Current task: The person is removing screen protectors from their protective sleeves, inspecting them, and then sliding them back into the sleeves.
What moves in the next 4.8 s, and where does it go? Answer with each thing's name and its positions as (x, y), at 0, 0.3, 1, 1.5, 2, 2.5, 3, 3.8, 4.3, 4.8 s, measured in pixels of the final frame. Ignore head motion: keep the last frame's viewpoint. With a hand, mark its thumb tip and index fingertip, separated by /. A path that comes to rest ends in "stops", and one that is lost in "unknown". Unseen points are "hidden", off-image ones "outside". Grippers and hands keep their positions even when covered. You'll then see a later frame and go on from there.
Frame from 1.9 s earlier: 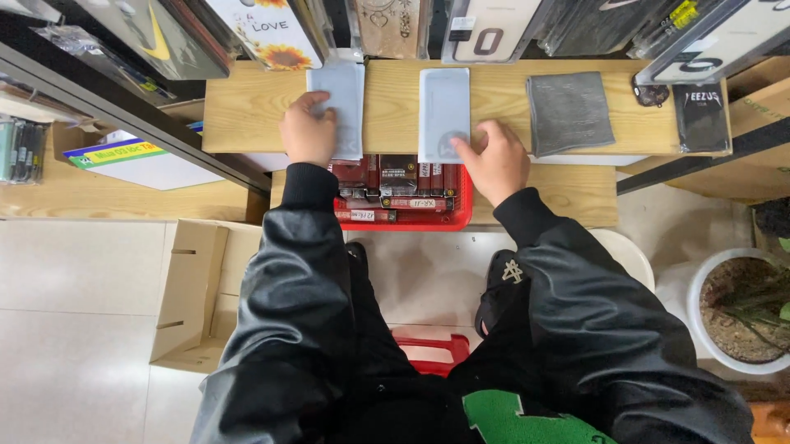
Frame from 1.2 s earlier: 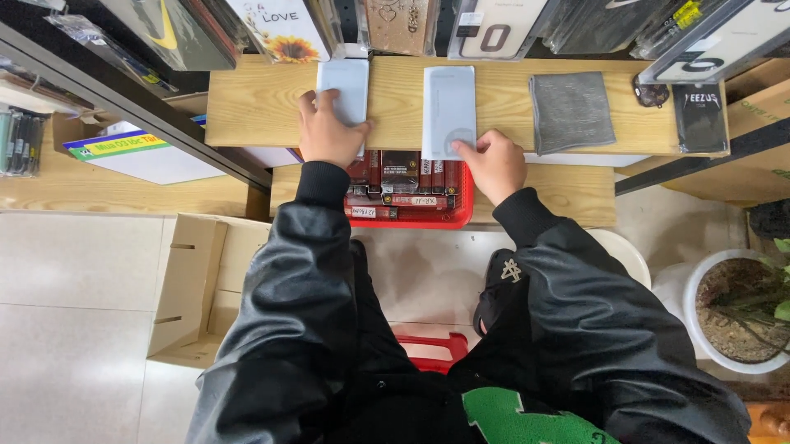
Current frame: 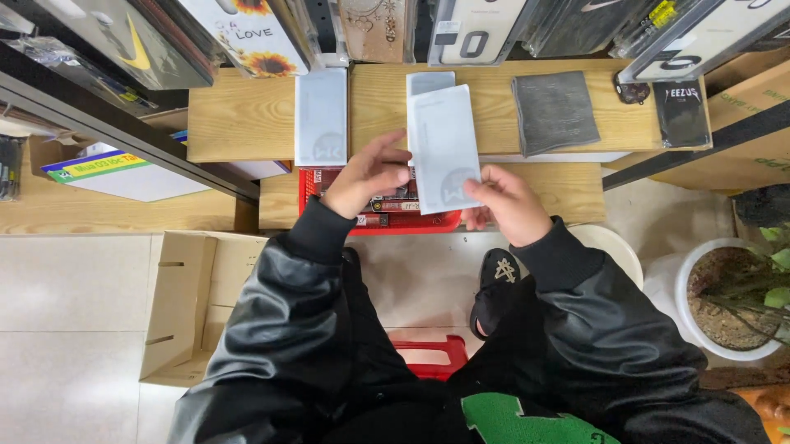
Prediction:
white protector sleeve with round logo: (444, 149) (425, 171) (434, 185) (429, 197) (443, 203) (419, 209) (454, 241) (467, 263) (455, 262) (443, 243)
black screen protector with wing emblem: hidden hidden hidden hidden (446, 162) (416, 165) (463, 204) (508, 173) (487, 192) (450, 227)
left hand: (410, 177)/(404, 134) (407, 140)/(464, 139) (400, 152)/(466, 157) (389, 160)/(464, 169) (419, 175)/(478, 189) (391, 181)/(456, 178) (431, 197)/(498, 215) (449, 221)/(509, 254) (437, 202)/(502, 226) (424, 190)/(483, 208)
right hand: (464, 186)/(470, 193) (447, 221)/(441, 222) (426, 242)/(438, 259) (415, 249)/(425, 266) (433, 245)/(437, 232) (461, 212)/(455, 219) (495, 145)/(446, 126) (566, 104)/(517, 95) (545, 110)/(502, 113) (483, 144)/(450, 158)

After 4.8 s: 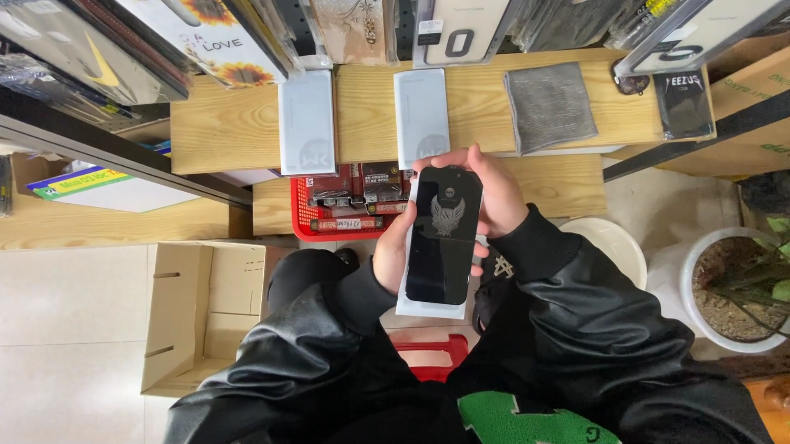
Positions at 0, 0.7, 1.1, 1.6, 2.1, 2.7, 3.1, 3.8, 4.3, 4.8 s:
white protector sleeve with round logo: (434, 253) (422, 231) (423, 234) (400, 215) (381, 205) (417, 232) (405, 222) (384, 209) (409, 230) (409, 227)
black screen protector with wing emblem: (442, 234) (422, 228) (425, 231) (403, 217) (384, 205) (419, 235) (408, 226) (385, 210) (412, 231) (410, 229)
left hand: (413, 197)/(476, 213) (385, 186)/(449, 190) (390, 182)/(449, 186) (354, 169)/(411, 161) (332, 157)/(408, 155) (386, 188)/(439, 187) (366, 174)/(427, 168) (337, 163)/(414, 167) (373, 177)/(435, 175) (376, 177)/(438, 178)
right hand: (474, 147)/(439, 162) (466, 221)/(455, 155) (447, 217)/(434, 158) (421, 276)/(389, 223) (419, 332)/(372, 280) (437, 233)/(418, 171) (415, 284)/(383, 227) (404, 341)/(361, 296) (429, 266)/(394, 214) (431, 284)/(398, 223)

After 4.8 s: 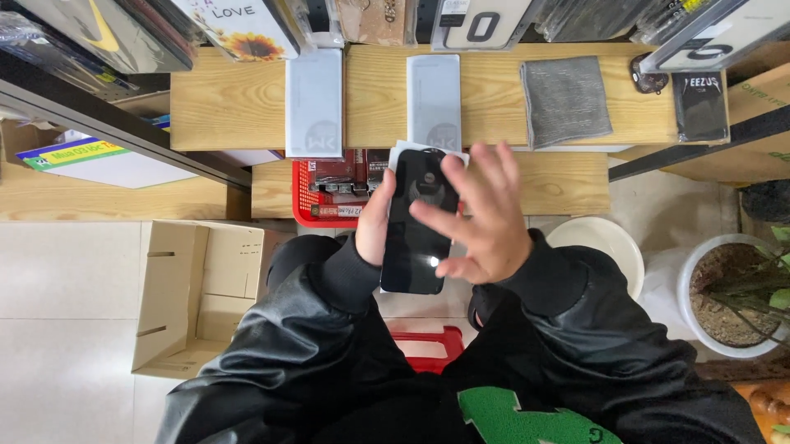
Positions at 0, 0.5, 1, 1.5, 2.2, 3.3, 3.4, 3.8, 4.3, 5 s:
white protector sleeve with round logo: (418, 218) (413, 210) (417, 228) (423, 235) (416, 218) (387, 187) (386, 185) (353, 167) (364, 181) (357, 182)
black screen protector with wing emblem: (420, 221) (416, 212) (430, 229) (435, 235) (422, 219) (388, 189) (387, 190) (352, 170) (374, 180) (357, 178)
left hand: (388, 165)/(451, 169) (377, 162)/(441, 165) (425, 201)/(439, 179) (423, 190)/(471, 208) (386, 174)/(449, 183) (339, 150)/(418, 154) (343, 151)/(420, 154) (302, 139)/(365, 123) (318, 138)/(381, 119) (297, 143)/(340, 108)
right hand: (441, 279)/(410, 214) (412, 304)/(374, 254) (443, 260)/(407, 197) (458, 234)/(436, 163) (465, 211)/(457, 139) (437, 269)/(416, 191) (438, 268)/(417, 190) (440, 296)/(403, 229) (422, 311)/(385, 258) (447, 278)/(417, 218)

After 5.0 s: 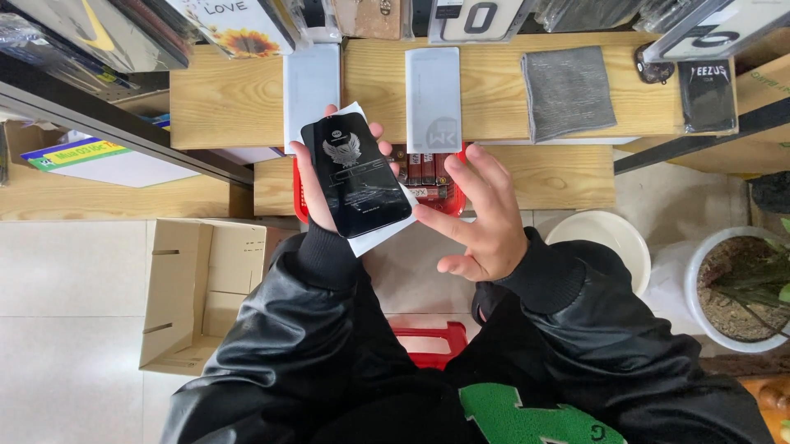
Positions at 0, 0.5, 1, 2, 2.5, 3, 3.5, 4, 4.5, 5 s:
white protector sleeve with round logo: (355, 179) (369, 182) (378, 189) (417, 200) (405, 196) (402, 197) (403, 201) stops
black screen protector with wing emblem: (355, 175) (372, 174) (394, 182) (434, 204) (461, 197) (496, 189) (496, 190) (498, 185) stops
left hand: (294, 140)/(337, 105) (312, 144)/(346, 110) (354, 148)/(363, 113) (460, 234)/(428, 138) (431, 193)/(414, 130) (421, 183)/(410, 127) (425, 192)/(440, 146) (421, 200)/(445, 163) (420, 194)/(442, 156) (416, 195)/(442, 157)
right hand: (445, 275)/(415, 214) (436, 289)/(406, 232) (434, 313)/(394, 257) (457, 209)/(463, 134) (482, 182)/(457, 127) (561, 149)/(452, 168) (555, 148)/(455, 172) (553, 143)/(444, 168) (550, 147)/(448, 161) (553, 159)/(449, 155)

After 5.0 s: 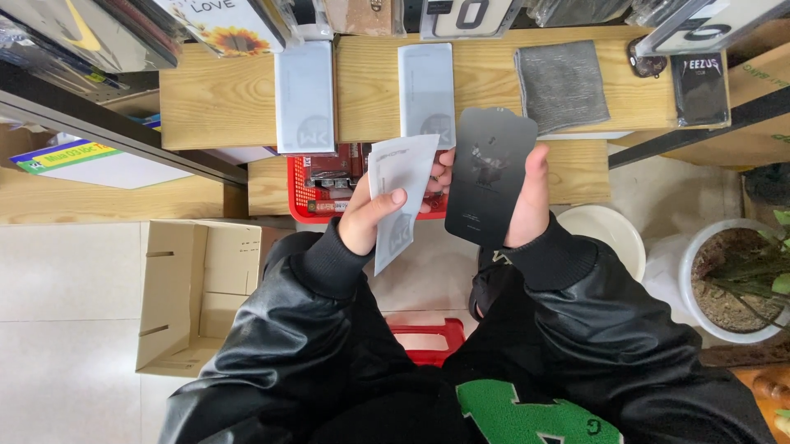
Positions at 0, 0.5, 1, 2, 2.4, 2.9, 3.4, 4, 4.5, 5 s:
white protector sleeve with round logo: (399, 199) (398, 199) (391, 188) (373, 193) (388, 204) (429, 249) (428, 244) (426, 239) stops
black screen protector with wing emblem: (489, 178) (490, 179) (484, 166) (380, 164) (399, 177) (459, 234) (464, 235) stops
left hand: (408, 191)/(434, 153) (407, 193)/(431, 156) (401, 173)/(406, 147) (340, 144)/(406, 136) (358, 156)/(427, 161) (432, 197)/(488, 214) (431, 197)/(465, 202) (439, 197)/(467, 196) (438, 196)/(468, 200) (441, 189)/(462, 197)
right hand: (544, 153)/(440, 151) (541, 162)/(443, 145) (507, 186)/(492, 112) (478, 162)/(479, 145) (483, 171)/(479, 145) (502, 229)/(460, 145) (514, 248)/(456, 156) (515, 262)/(459, 162) (511, 263)/(460, 163) (511, 252)/(459, 156)

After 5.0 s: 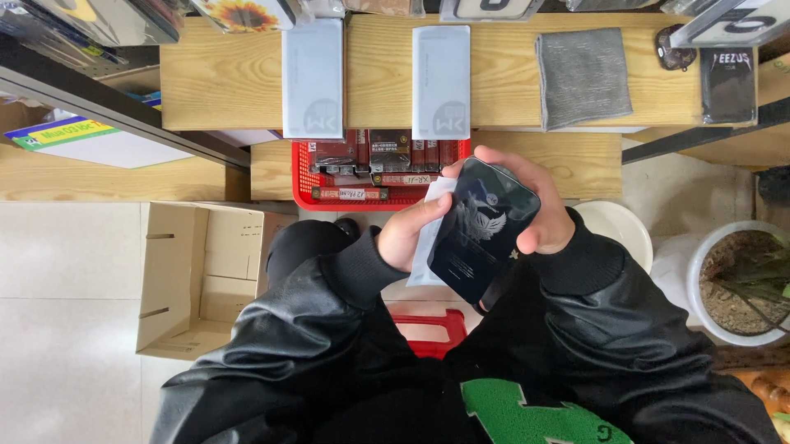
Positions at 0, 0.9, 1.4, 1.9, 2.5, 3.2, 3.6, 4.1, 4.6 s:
white protector sleeve with round logo: (441, 233) (442, 212) (443, 219) (451, 238) (450, 262) (470, 258) (464, 248) stops
black screen protector with wing emblem: (483, 231) (528, 184) (514, 191) (543, 158) (524, 164) (501, 179) (489, 186) stops
left hand: (459, 185)/(480, 194) (447, 190)/(436, 200) (451, 186)/(451, 176) (467, 213)/(469, 214) (478, 233)/(480, 234) (465, 215)/(480, 200) (460, 201)/(470, 195) (452, 186)/(452, 182) (456, 192)/(453, 187)
right hand: (531, 254)/(479, 149) (564, 135)/(507, 101) (539, 137)/(494, 109) (612, 105)/(551, 74) (590, 114)/(531, 74) (560, 134)/(519, 99) (548, 147)/(510, 113) stops

